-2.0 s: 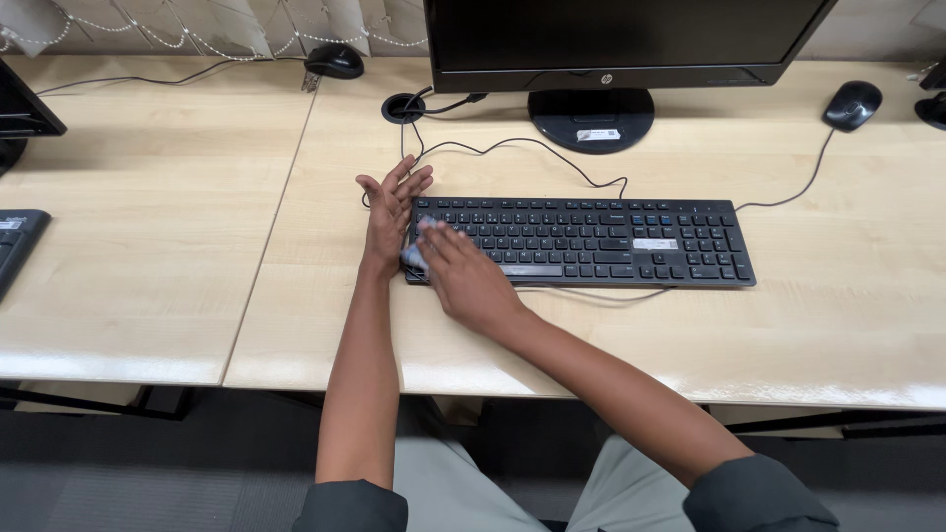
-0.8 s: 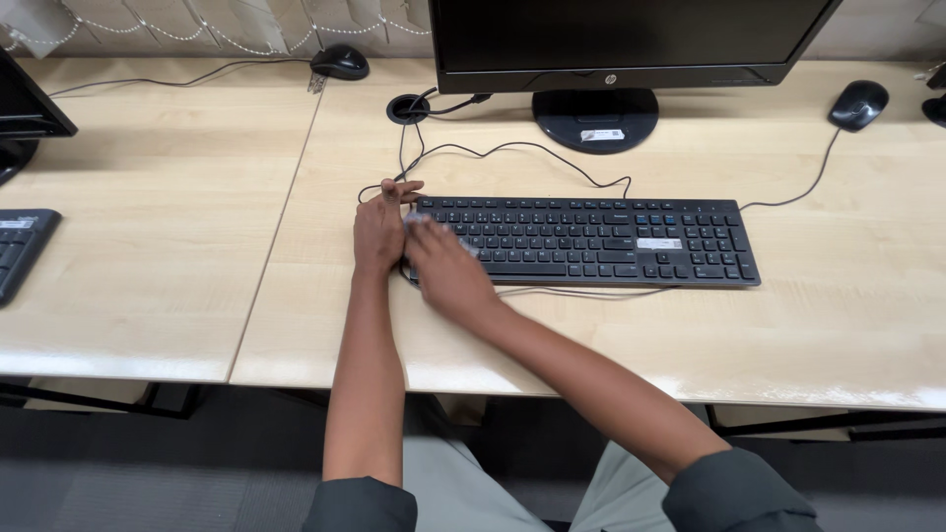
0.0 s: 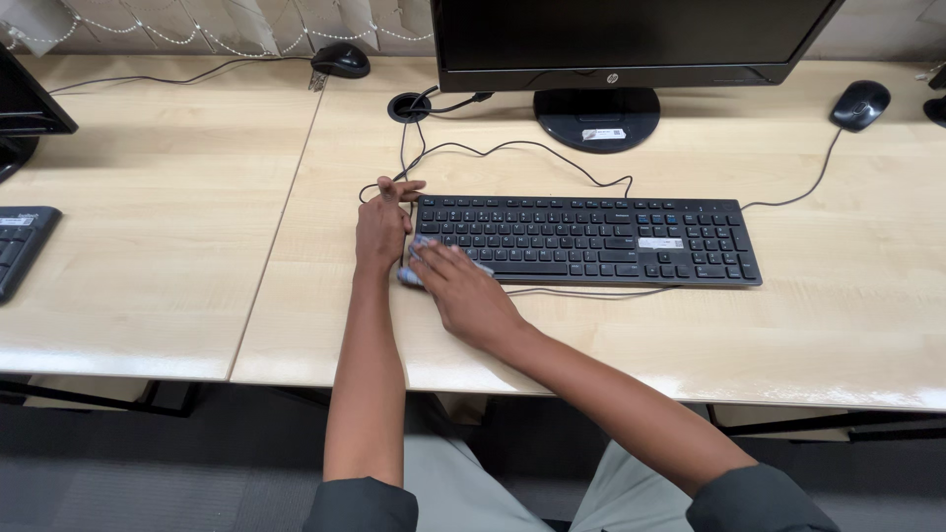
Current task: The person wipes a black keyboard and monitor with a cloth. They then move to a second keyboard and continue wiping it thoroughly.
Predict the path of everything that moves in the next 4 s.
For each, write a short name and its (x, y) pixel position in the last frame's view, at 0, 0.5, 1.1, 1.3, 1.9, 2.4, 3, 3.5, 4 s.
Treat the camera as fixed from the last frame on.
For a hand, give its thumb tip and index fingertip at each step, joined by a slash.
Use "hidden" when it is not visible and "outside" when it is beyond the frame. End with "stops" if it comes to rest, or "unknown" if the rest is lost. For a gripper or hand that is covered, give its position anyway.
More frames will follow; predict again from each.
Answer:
blue checked cloth: (418, 262) (432, 221) (436, 205) (425, 237) (409, 234) (437, 216) (459, 216) (478, 242) (500, 228)
left hand: (377, 176)/(422, 188) (400, 180)/(427, 195) (391, 179)/(428, 199) (383, 181)/(427, 197) (364, 177)/(416, 182) (388, 179)/(430, 197) (433, 188)/(446, 195) (448, 198)/(454, 196) (449, 199)/(462, 199)
right hand: (439, 287)/(417, 257) (457, 240)/(440, 211) (454, 215)/(444, 187) (444, 268)/(425, 238) (428, 263)/(406, 236) (463, 233)/(442, 203) (486, 233)/(467, 204) (499, 268)/(484, 233) (520, 257)/(508, 225)

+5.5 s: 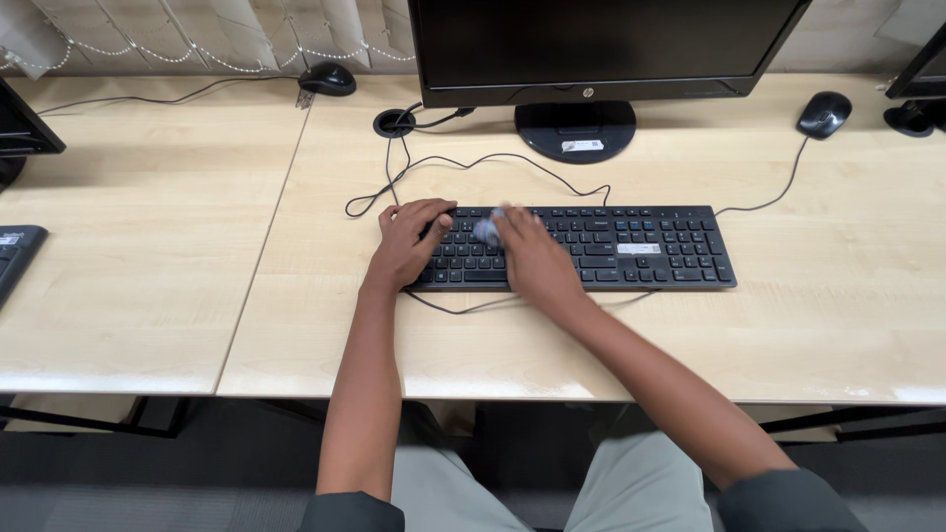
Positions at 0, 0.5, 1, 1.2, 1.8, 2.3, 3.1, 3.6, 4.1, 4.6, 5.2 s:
blue checked cloth: (488, 229) (487, 243) (511, 266) (534, 260) (523, 225) (552, 243) (564, 244) (553, 257) (549, 246) (565, 215) (575, 214)
left hand: (451, 218)/(454, 209) (454, 220)/(454, 206) (454, 220)/(453, 207) (461, 227)/(455, 209) (525, 310)/(506, 211) (538, 317)/(522, 197) (540, 310)/(518, 187) (546, 308)/(521, 196) (547, 309)/(521, 200) stops
right hand: (511, 243)/(499, 213) (513, 264)/(492, 229) (541, 300)/(518, 260) (555, 289)/(537, 255) (544, 244)/(526, 214) (566, 260)/(550, 230) (583, 262)/(566, 233) (572, 281)/(553, 253) (564, 271)/(547, 242) (580, 231)/(569, 203) (591, 220)/(583, 198)

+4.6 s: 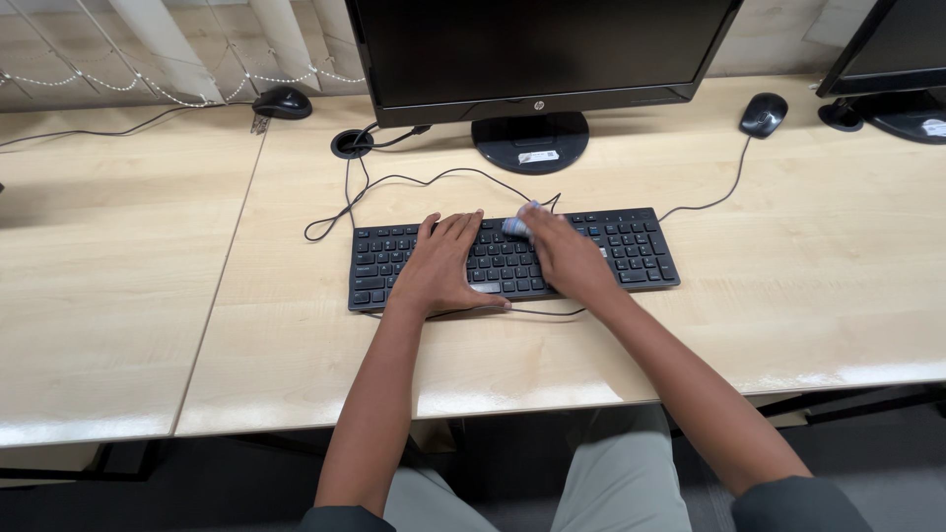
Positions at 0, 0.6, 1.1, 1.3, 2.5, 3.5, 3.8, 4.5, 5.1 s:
blue checked cloth: (519, 223) (529, 221) (544, 234) (537, 223) (555, 232) (574, 257) (571, 218) (586, 214) (615, 207)
left hand: (506, 318)/(475, 212) (512, 316)/(474, 216) (512, 315)/(472, 215) (511, 316)/(471, 215) (521, 320)/(485, 214) (551, 315)/(516, 216) stops
right hand: (535, 237)/(522, 211) (544, 226)/(536, 205) (563, 245)/(557, 221) (557, 235)/(549, 214) (571, 239)/(561, 213) (588, 278)/(578, 247) (587, 224)/(579, 202) (603, 221)/(595, 199) (630, 213)/(622, 193)

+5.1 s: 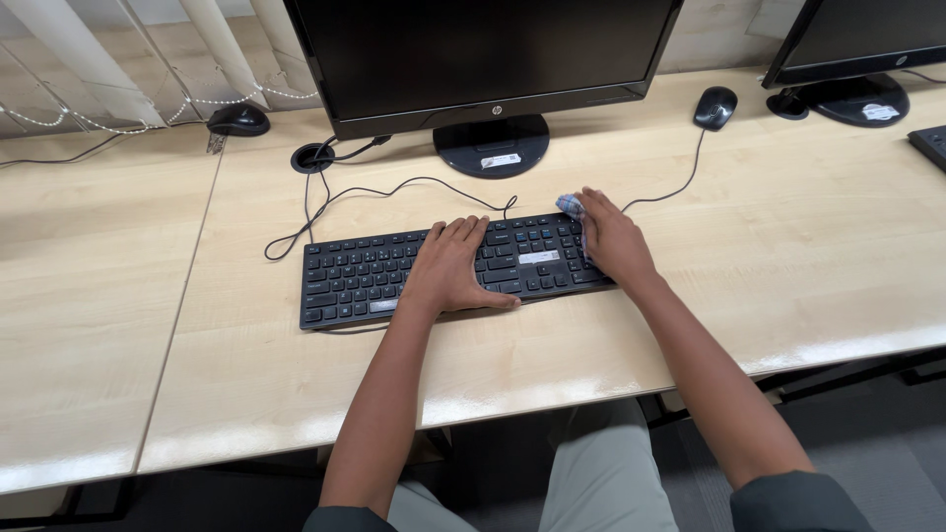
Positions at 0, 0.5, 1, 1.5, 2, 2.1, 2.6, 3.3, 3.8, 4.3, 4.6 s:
blue checked cloth: (571, 207) (583, 235) (589, 221) (563, 230) (349, 263) (339, 260) (325, 251) (340, 277) (356, 284) (377, 268) (404, 255)
black keyboard with white sticker: (463, 267) (461, 273) (453, 268) (486, 261) (497, 256) (499, 256) (495, 258) stops
left hand: (515, 315)/(479, 220) (513, 297)/(473, 217) (279, 229)/(316, 217) (287, 238)/(332, 205) (268, 235)/(315, 209) (267, 236)/(314, 207) (279, 238)/(318, 209) (270, 237)/(314, 205) (289, 237)/(328, 208) (313, 238)/(336, 213) (329, 240)/(347, 217)
right hand: (585, 212)/(576, 192) (598, 247)/(597, 224) (598, 233)/(599, 210) (574, 241)/(571, 216) (371, 262)/(352, 244) (365, 266)/(348, 241) (355, 264)/(336, 231) (368, 302)/(335, 267) (398, 300)/(359, 267) (421, 287)/(383, 245) (451, 278)/(413, 241)

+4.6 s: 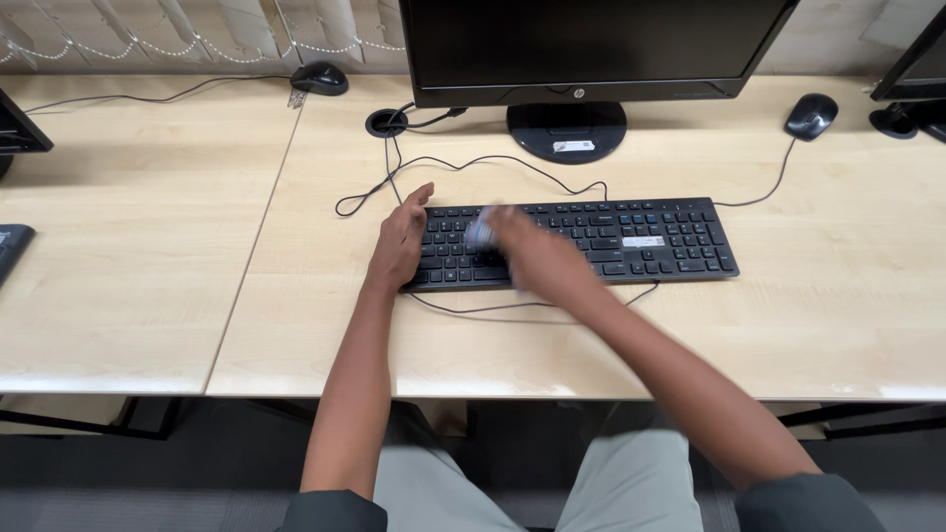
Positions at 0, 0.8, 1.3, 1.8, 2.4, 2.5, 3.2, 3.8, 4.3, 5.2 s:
blue checked cloth: (480, 231) (472, 221) (533, 252) (477, 224) (493, 222) (490, 219) (410, 246) (407, 212) (424, 247) (421, 215)
left hand: (418, 205)/(429, 187) (428, 212)/(438, 192) (423, 209)/(436, 192) (422, 211)/(440, 194) (418, 209)/(436, 191) (398, 203)/(418, 180) (365, 197)/(386, 174) (366, 197)/(388, 175) (369, 197)/(388, 176) (361, 197)/(388, 178)
right hand: (525, 259)/(491, 218) (496, 243)/(476, 208) (554, 276)/(535, 244) (497, 246)/(478, 217) (514, 232)/(502, 202) (515, 232)/(502, 205) (430, 265)/(405, 247) (440, 215)/(414, 195) (445, 251)/(426, 238) (435, 234)/(414, 207)

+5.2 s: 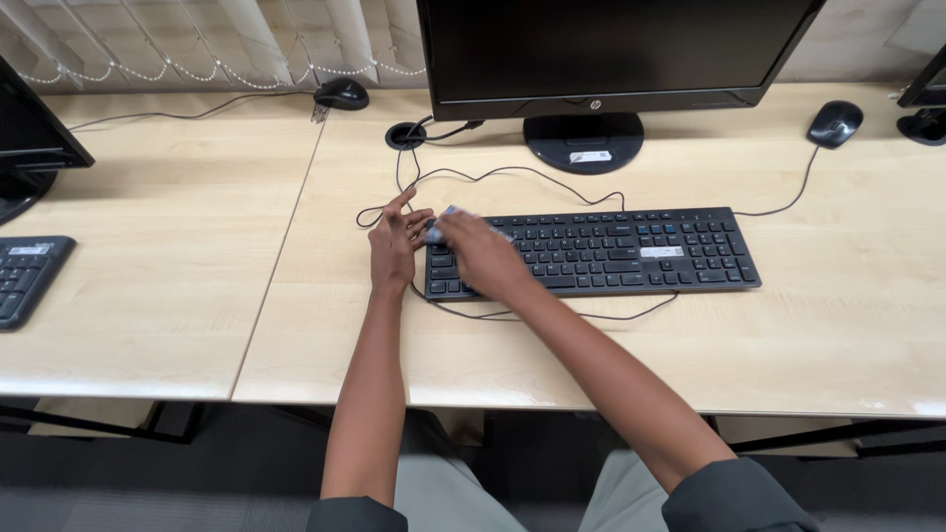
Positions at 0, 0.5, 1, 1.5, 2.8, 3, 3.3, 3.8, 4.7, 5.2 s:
blue checked cloth: (443, 226) (479, 227) (504, 242) (510, 243) (540, 248) (534, 215) (538, 243) (573, 238) (635, 241) (584, 219)
left hand: (386, 209)/(411, 191) (425, 211)/(443, 208) (429, 214)/(447, 216) (431, 213)/(447, 216) (452, 222)/(456, 212) (451, 223)/(459, 214) (451, 222)/(459, 215) (454, 224)/(459, 216) (567, 315)/(543, 209) (580, 308)/(564, 200)
right hand: (457, 244)/(437, 219) (502, 241)/(475, 218) (522, 249)/(498, 232) (536, 256)/(510, 239) (544, 273)/(527, 251) (540, 230)/(529, 211) (550, 267)/(527, 245) (584, 256)/(568, 235) (638, 253)/(628, 221) (600, 230)/(587, 211)

